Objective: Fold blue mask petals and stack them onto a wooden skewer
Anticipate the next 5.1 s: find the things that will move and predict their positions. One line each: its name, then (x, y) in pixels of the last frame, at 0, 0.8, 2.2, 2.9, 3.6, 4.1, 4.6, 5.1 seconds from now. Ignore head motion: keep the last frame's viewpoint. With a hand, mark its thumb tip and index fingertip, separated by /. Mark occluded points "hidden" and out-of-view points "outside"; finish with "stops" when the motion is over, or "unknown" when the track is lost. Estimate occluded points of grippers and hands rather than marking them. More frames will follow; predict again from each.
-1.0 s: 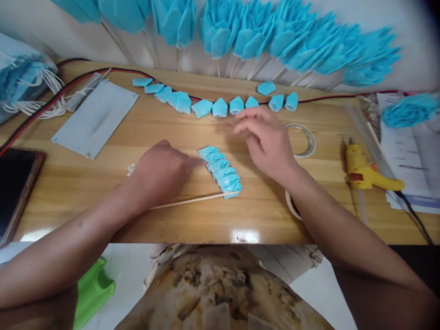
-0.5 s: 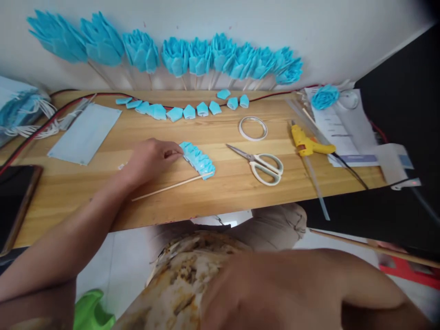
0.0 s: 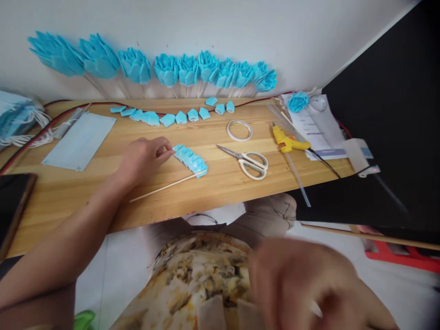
white-handled scissors: (245, 160) (240, 145) (248, 130) stops
wooden skewer with blue petal strip: (191, 165) (191, 165) (191, 165) (192, 166) (209, 154) stops
pile of white paper scraps: (124, 170) (124, 170) (124, 170) (124, 170) (124, 170) (124, 170) (130, 187) (101, 193)
left hand: (171, 151)/(168, 153) (168, 148)/(166, 152) (148, 133)/(151, 134) (169, 184)/(167, 189) (159, 159)/(161, 157) (139, 159)/(146, 155) (141, 182)/(143, 176) (114, 180)/(115, 182)
right hand: (279, 280)/(259, 276) (244, 152)/(240, 144) unknown

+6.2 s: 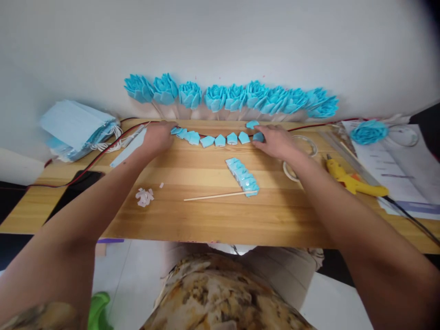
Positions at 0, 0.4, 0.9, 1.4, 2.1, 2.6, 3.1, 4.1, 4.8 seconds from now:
folded blue petal: (274, 133) (274, 133) (273, 136) (279, 132) (275, 132) (286, 126) (277, 130) (257, 139) (194, 171)
folded blue petal: (258, 138) (231, 144) hidden hidden hidden hidden hidden hidden hidden
folded blue petal: (244, 138) (222, 142) hidden hidden hidden hidden hidden hidden hidden
folded blue petal: (232, 139) (219, 148) hidden hidden hidden hidden hidden hidden hidden
folded blue petal: (220, 140) (214, 149) hidden hidden hidden hidden hidden hidden hidden
folded blue petal: (207, 141) (208, 151) hidden hidden hidden hidden hidden hidden hidden
folded blue petal: (194, 138) (201, 146) hidden hidden hidden hidden hidden hidden hidden
folded blue petal: (181, 134) (195, 143) hidden hidden hidden hidden hidden hidden hidden
folded blue petal: (175, 131) (190, 144) hidden hidden hidden hidden hidden hidden hidden
left hand: (172, 136)/(178, 127) (183, 148)/(194, 136) (221, 140)/(225, 137) (254, 125)/(254, 128) (208, 153)/(214, 148) (217, 193)/(221, 194) (251, 201)/(255, 198) (278, 226)/(278, 219) (179, 146)/(189, 138)
right hand: (253, 142)/(253, 129) (226, 151)/(221, 139) (277, 139)/(274, 132) (286, 134)/(276, 132) (280, 134)/(273, 132) (287, 128)/(282, 121) unknown

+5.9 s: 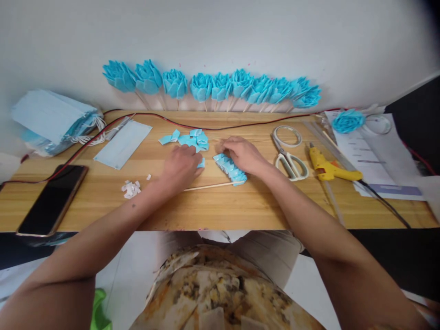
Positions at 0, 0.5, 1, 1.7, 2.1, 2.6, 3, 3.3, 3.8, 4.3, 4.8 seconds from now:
folded blue petal: (201, 163) (218, 133) (222, 145) (221, 148) (221, 146) (215, 139) (219, 144) stops
left hand: (198, 165)/(195, 164) (212, 132)/(210, 141) (216, 143)/(213, 150) (217, 148)/(213, 154) (216, 147)/(211, 154) (207, 140)/(204, 150) (214, 145)/(208, 153) (215, 146)/(210, 154) (212, 139)/(207, 147) (215, 152)/(218, 153) (216, 153)/(217, 153)
right hand: (231, 150)/(218, 154) (235, 137)/(221, 129) (225, 152)/(218, 136) (227, 150)/(221, 132) (225, 151)/(218, 136) (236, 136)/(229, 142) (228, 144)/(224, 154) (225, 149)/(227, 157) (226, 147)/(229, 154) (224, 149)/(225, 154) (222, 153)/(224, 157)

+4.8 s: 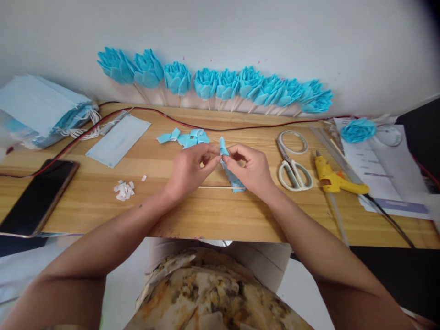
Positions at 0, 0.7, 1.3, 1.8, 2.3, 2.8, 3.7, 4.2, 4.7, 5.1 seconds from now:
left hand: (217, 158)/(219, 157) (215, 159)/(218, 161) (216, 149)/(212, 151) (223, 159)/(215, 161) (225, 157)/(215, 161) (216, 148)/(210, 146) (215, 159)/(217, 159) (215, 159)/(218, 160) (188, 151)/(189, 154) (125, 170)/(123, 175)

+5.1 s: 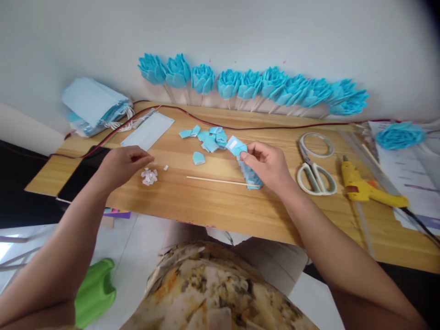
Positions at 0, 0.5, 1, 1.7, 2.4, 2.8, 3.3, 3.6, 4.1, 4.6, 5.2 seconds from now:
folded blue petal: (236, 147) (236, 147) (238, 148) (238, 156) (238, 151) (240, 146) (240, 147) (240, 148) (240, 151) (239, 152) (241, 148)
left hand: (152, 159)/(149, 163) (198, 149)/(202, 138) (239, 142)/(231, 152) (239, 150)/(231, 156) (230, 138)/(227, 142) (237, 149)/(238, 152) (237, 150)/(236, 154) (235, 151)/(235, 155) (236, 151)/(236, 156) (236, 151)/(235, 156) (238, 146)/(232, 152)
right hand: (241, 155)/(246, 161) (240, 155)/(243, 161) (244, 150)/(239, 155) (241, 155)/(240, 157) (244, 151)/(244, 156) (246, 150)/(245, 155) (245, 152)/(242, 158) (244, 153)/(241, 159) (244, 154)/(241, 160) (243, 154)/(240, 159) (248, 147)/(246, 150)

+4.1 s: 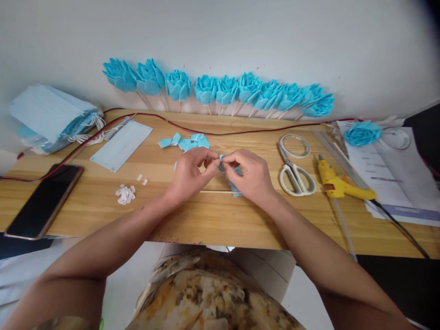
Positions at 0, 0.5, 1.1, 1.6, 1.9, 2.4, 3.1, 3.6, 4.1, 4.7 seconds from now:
left hand: (217, 161)/(218, 165) (217, 160)/(217, 165) (218, 156)/(213, 161) (217, 159)/(214, 162) (218, 161)/(217, 164) (217, 161)/(217, 165) (219, 157)/(213, 165) (218, 159)/(212, 162) (216, 150)/(211, 158) (217, 158)/(220, 162)
right hand: (225, 163)/(223, 169) (225, 163)/(222, 169) (229, 156)/(227, 159) (225, 159)/(222, 161) (224, 161)/(222, 165) (226, 162)/(222, 167) (227, 159)/(221, 147) (229, 156)/(221, 152) (227, 158)/(228, 164) (227, 159)/(225, 164)

